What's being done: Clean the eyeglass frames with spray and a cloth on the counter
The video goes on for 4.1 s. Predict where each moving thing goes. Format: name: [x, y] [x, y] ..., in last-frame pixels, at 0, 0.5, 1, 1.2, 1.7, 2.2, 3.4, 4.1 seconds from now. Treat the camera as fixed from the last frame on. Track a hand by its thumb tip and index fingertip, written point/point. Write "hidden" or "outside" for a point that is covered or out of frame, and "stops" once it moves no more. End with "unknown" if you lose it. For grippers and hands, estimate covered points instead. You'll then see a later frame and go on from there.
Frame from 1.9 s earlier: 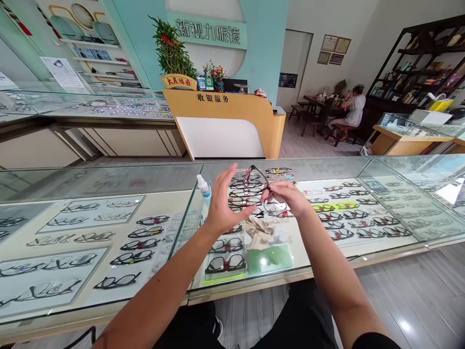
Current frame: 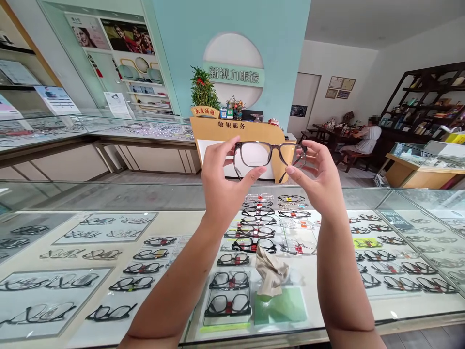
left hand: [266, 167]/[242, 138] [263, 165]/[236, 137] [259, 161]/[238, 141] [260, 163]/[237, 139] [260, 165]/[238, 140] [261, 168]/[242, 143] [262, 166]/[242, 145] [261, 165]/[244, 150]

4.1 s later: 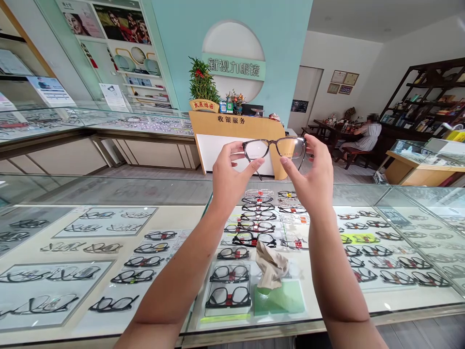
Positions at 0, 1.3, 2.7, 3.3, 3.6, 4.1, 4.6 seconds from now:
black-framed eyeglasses: [274, 148] [273, 150] [277, 157] [278, 171] [279, 171] [274, 169] [276, 159]
left hand: [261, 160]/[245, 145] [263, 162]/[240, 130] [265, 166]/[249, 133] [271, 179]/[269, 144] [270, 180]/[267, 143] [269, 181]/[264, 142] [264, 158]/[256, 154]
right hand: [282, 160]/[301, 134] [309, 145]/[301, 141] [310, 153]/[302, 143] [282, 172]/[279, 174] [284, 174]/[280, 176] [279, 173]/[276, 177] [279, 162]/[278, 166]

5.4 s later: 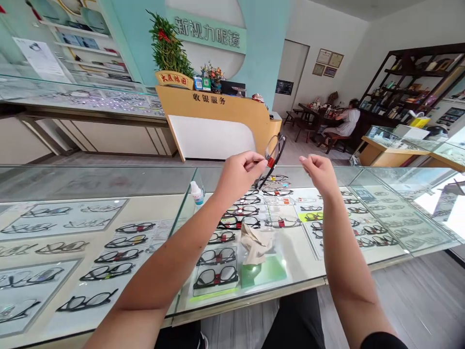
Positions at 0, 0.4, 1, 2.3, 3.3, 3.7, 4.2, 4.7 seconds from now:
black-framed eyeglasses: [272, 159] [292, 195] [292, 209] [272, 201] stops
clear-framed eyeglasses: hidden [283, 189] [283, 189] [292, 183] [248, 189] [244, 195] [242, 192] [240, 192]
left hand: [265, 163]/[264, 167] [279, 195]/[277, 200] [282, 207]/[279, 211] [298, 197]/[290, 193] [248, 204]/[250, 191] [242, 198]/[238, 191] [242, 198]/[233, 191] [240, 195]/[228, 192]
right hand: [297, 158]/[311, 173] [323, 174]/[324, 190] [316, 173]/[319, 189] [316, 172]/[317, 187] [244, 196]/[249, 200] [243, 204]/[248, 206] [248, 195]/[252, 198] [258, 187]/[263, 186]

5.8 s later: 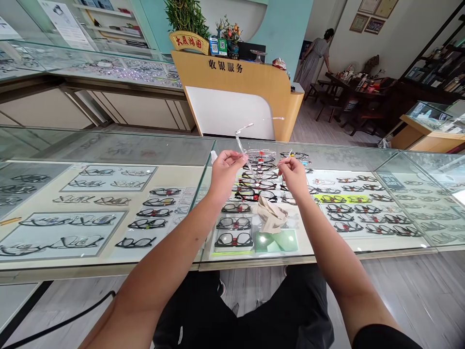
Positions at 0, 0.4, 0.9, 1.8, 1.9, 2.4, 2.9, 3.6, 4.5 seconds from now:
clear-framed eyeglasses: [247, 142] [252, 146] [265, 157] [291, 147] [291, 147] [289, 147] [269, 154] [262, 161] [275, 155]
small spray bottle: [214, 158] [214, 158] [214, 158] [214, 158] [214, 158] [220, 159] [231, 164] [242, 169] [218, 156]
left hand: [249, 157]/[236, 157] [250, 159]/[237, 157] [264, 168]/[252, 165] [216, 152]/[201, 146] [223, 157]/[206, 149] [226, 152]/[224, 157] [222, 140]/[237, 171] [244, 154]/[248, 172] [228, 162]/[224, 158]
right hand: [277, 164]/[280, 165] [287, 159]/[296, 159] [256, 177]/[255, 169] [276, 162]/[273, 153] [276, 161]/[274, 153] [276, 161]/[272, 153] [264, 171]/[254, 168] [259, 178]/[245, 179] [275, 161]/[263, 161]

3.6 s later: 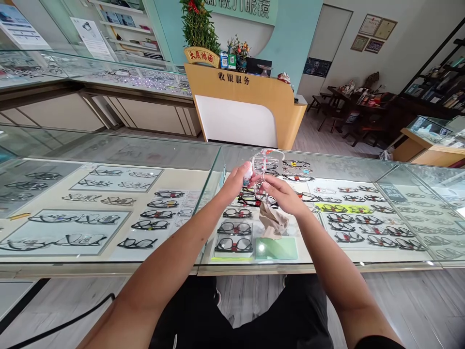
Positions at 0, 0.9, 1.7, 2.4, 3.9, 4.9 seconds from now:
clear-framed eyeglasses: [266, 168] [279, 163] [283, 162] [293, 156] [292, 158] [269, 170]
beige cleaning cloth: [273, 219] [273, 219] [273, 219] [275, 227] [257, 179] [254, 165]
small spray bottle: [247, 174] [224, 161] [222, 163] stops
left hand: [249, 160]/[252, 178] [232, 167]/[229, 163] unknown
right hand: [263, 184]/[250, 184] [278, 168]/[267, 167] [282, 165]/[270, 164] [292, 158]/[279, 158] [292, 162]/[279, 161] [268, 182]/[256, 185]

